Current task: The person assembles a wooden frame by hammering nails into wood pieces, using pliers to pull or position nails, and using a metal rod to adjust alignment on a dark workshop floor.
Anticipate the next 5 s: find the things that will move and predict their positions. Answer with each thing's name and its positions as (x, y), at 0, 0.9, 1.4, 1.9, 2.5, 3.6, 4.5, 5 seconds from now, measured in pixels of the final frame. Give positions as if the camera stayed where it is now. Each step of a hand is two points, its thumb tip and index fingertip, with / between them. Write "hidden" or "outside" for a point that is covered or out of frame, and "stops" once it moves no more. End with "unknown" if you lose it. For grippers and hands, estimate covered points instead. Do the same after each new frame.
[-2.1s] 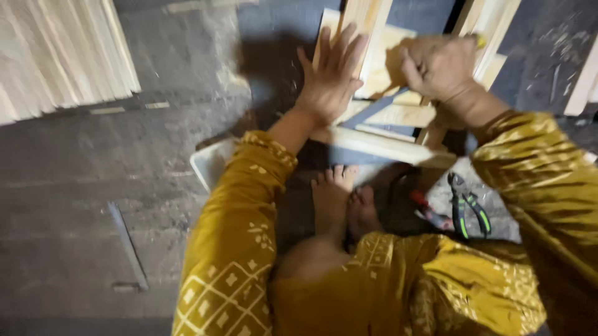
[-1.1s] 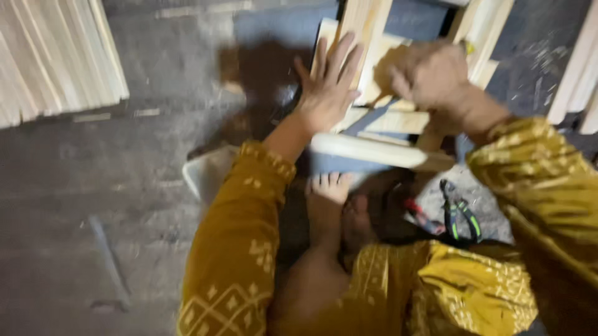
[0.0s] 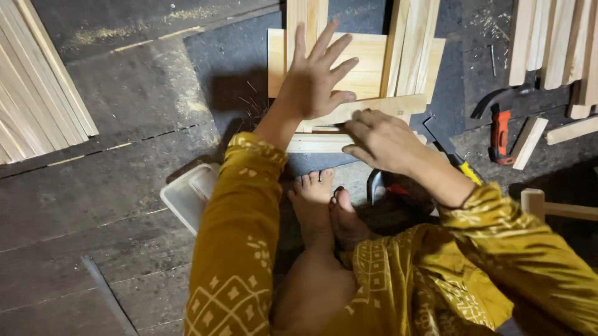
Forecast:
rounded wooden slat: (344, 143) (388, 187) (353, 171) (342, 198) (474, 37) stops
rounded wooden slat: (360, 110) (360, 110) (360, 110) (360, 110) (360, 110) (385, 206) (491, 168) (491, 168)
reddish wooden slat: hidden hidden hidden hidden hidden (369, 114) (343, 141) (351, 132)
left hand: (357, 102)/(361, 60) (356, 110)/(357, 59) (358, 109)/(356, 59) (358, 109)/(355, 58) (360, 105)/(358, 57) (349, 215)/(358, 179) (288, 142)/(282, 125) (285, 142)/(277, 133)
right hand: (343, 153)/(348, 132) (378, 162)/(382, 159) (374, 174)/(361, 155) (381, 183)/(382, 187) (518, 48)/(530, 51) (433, 148)/(430, 130) (409, 144)/(410, 130) (419, 139)/(430, 121)

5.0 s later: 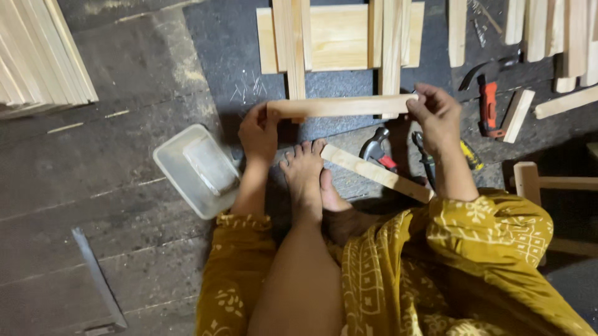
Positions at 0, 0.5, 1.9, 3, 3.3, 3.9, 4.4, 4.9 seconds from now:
reddish wooden slat: (342, 106) (340, 108) (322, 103) (349, 104) (349, 104) (342, 96) stops
left hand: (277, 112)/(269, 104) (275, 110)/(270, 101) (257, 106)/(253, 93) (281, 114)/(281, 105) (282, 114)/(282, 104) (198, 146)/(198, 135) (255, 99)/(257, 87) (246, 63)/(238, 35)
right hand: (406, 104)/(416, 88) (412, 105)/(420, 99) (380, 94)/(380, 89) (406, 91)/(406, 84) (407, 95)/(404, 87) (427, 104)/(433, 98) (434, 157)/(434, 149) (422, 41)/(423, 34)

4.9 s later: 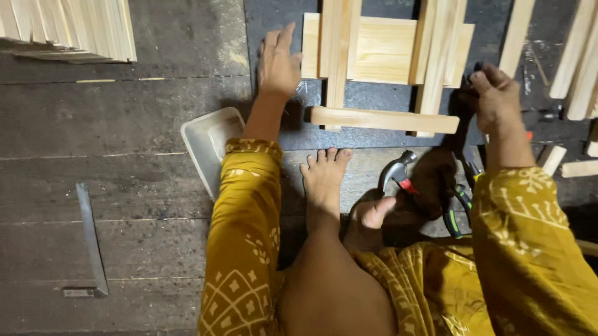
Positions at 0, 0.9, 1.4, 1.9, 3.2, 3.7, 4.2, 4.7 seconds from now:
reddish wooden slat: (385, 120) (385, 120) (385, 120) (385, 120) (385, 120) (377, 106) stops
claw hammer with red and black handle: (404, 183) (404, 183) (404, 183) (404, 181) (490, 133) (467, 105) (466, 107) (493, 148)
left hand: (293, 57)/(293, 27) (269, 87)/(273, 80) (282, 108)/(283, 108) (313, 113)/(316, 106) (352, 140)/(355, 137) (298, 116)/(298, 110) (298, 115)/(297, 111) (401, 112)/(404, 108)
right hand: (472, 74)/(474, 68) (467, 66)/(474, 46) (420, 170)/(430, 162) (405, 193)/(413, 183) (465, 124)/(477, 129) (445, 101)/(455, 102) (445, 101)/(456, 107) (484, 140)/(481, 142)

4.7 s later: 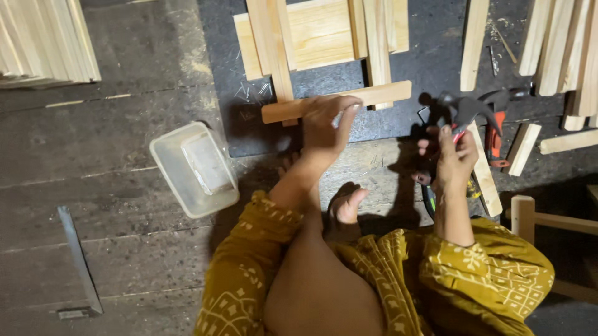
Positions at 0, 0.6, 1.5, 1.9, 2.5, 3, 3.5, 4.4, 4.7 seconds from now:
claw hammer with red and black handle: (458, 133) (453, 141) (447, 141) (444, 141) (445, 139) (443, 125) (417, 124) (430, 97) (430, 97)
small metal nail: (359, 106) (382, 95) (393, 94) stops
left hand: (357, 107)/(359, 102) (380, 93)/(380, 91) (389, 93)/(389, 93) (389, 91)/(389, 94) (389, 93)/(388, 96) (383, 97)/(385, 101) (382, 95)/(385, 100) (258, 116)/(236, 111) (269, 115)/(263, 109)
right hand: (447, 126)/(446, 128) (442, 139)/(435, 143) (438, 146)/(431, 145) (436, 148)/(432, 148) (437, 145)/(430, 146) (434, 136)/(427, 143) (413, 132)/(417, 140) (406, 95)/(422, 99) (406, 95)/(420, 94)

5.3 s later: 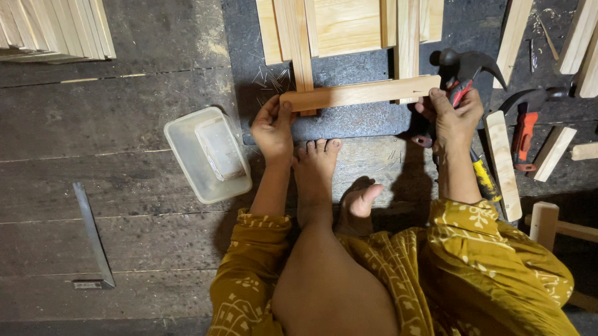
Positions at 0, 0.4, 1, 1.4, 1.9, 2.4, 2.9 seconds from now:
claw hammer with red and black handle: (461, 92) (461, 92) (487, 120) (470, 134) (443, 121) (493, 141) (437, 128)
left hand: (286, 101)/(279, 97) (287, 101)/(279, 97) (386, 65)/(368, 22) (383, 60)/(377, 17) (366, 69)/(376, 21) (370, 71)/(377, 20) (371, 69)/(378, 21)
right hand: (434, 88)/(449, 86) (434, 87)/(448, 85) (475, 121)/(475, 129) (462, 143)/(457, 141) (435, 130)/(433, 139) (480, 150)/(462, 159) (437, 133)/(432, 135)

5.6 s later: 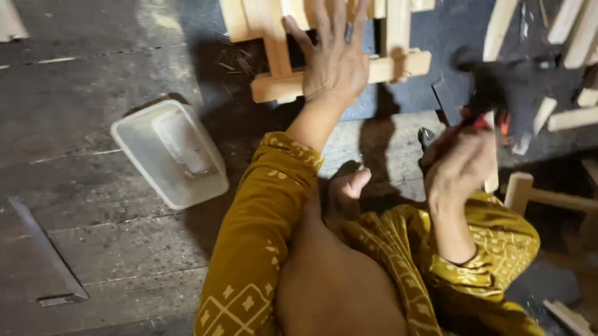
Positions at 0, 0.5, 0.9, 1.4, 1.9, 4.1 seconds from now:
claw hammer with red and black handle: (479, 121) (486, 118) (446, 106) (453, 112) (488, 105) (493, 141)
right hand: (474, 136)/(462, 119) (498, 146)/(498, 144) (444, 119)/(450, 99) (451, 124)/(435, 136) (479, 120)/(458, 121) (481, 145)/(473, 145)

